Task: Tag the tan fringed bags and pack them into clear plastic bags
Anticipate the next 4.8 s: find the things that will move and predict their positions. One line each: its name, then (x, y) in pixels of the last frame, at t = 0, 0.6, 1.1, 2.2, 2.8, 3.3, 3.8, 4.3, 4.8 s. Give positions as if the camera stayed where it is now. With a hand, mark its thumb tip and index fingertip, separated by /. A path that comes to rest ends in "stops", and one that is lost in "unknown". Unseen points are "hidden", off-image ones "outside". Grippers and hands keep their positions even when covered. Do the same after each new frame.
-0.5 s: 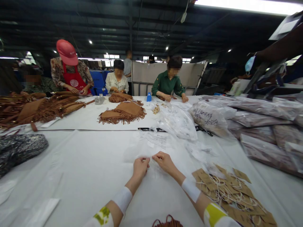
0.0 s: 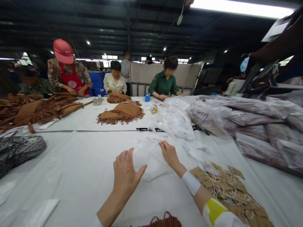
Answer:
clear plastic bag with printed text: (149, 156) (152, 148) (152, 158) (145, 153) (142, 160) (142, 162) (138, 170) (134, 170) (135, 192)
left hand: (141, 163)/(133, 149) (140, 153)/(140, 152) (134, 161)/(133, 165) (128, 166)/(125, 155) (113, 166)/(113, 165) (114, 165)/(111, 165) (103, 169)/(103, 168) (96, 201)/(92, 202) outside
right hand: (161, 143)/(160, 147) (157, 154)/(156, 152) (157, 180)/(149, 171) (164, 165)/(163, 159) (171, 169)/(169, 169) (171, 167)/(174, 166) (168, 170)/(174, 182) (168, 199)/(171, 200) outside

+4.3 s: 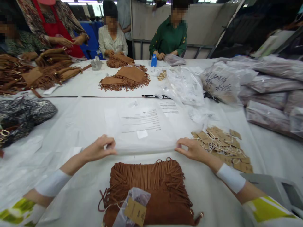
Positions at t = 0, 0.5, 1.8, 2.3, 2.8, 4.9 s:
clear plastic bag with printed text: (143, 129) (144, 145) (142, 166) (138, 178) (139, 186) (145, 195)
tan fringed bag with tag: (149, 194) (149, 194) (149, 194) (149, 194) (154, 218) outside
left hand: (114, 148)/(111, 149) (110, 169)/(111, 171) (97, 204)/(96, 208) (99, 219)/outside unknown
right hand: (174, 149)/(177, 150) (179, 170)/(181, 173) (182, 198)/(186, 202) (185, 203)/(186, 202) outside (179, 200)/(173, 191)

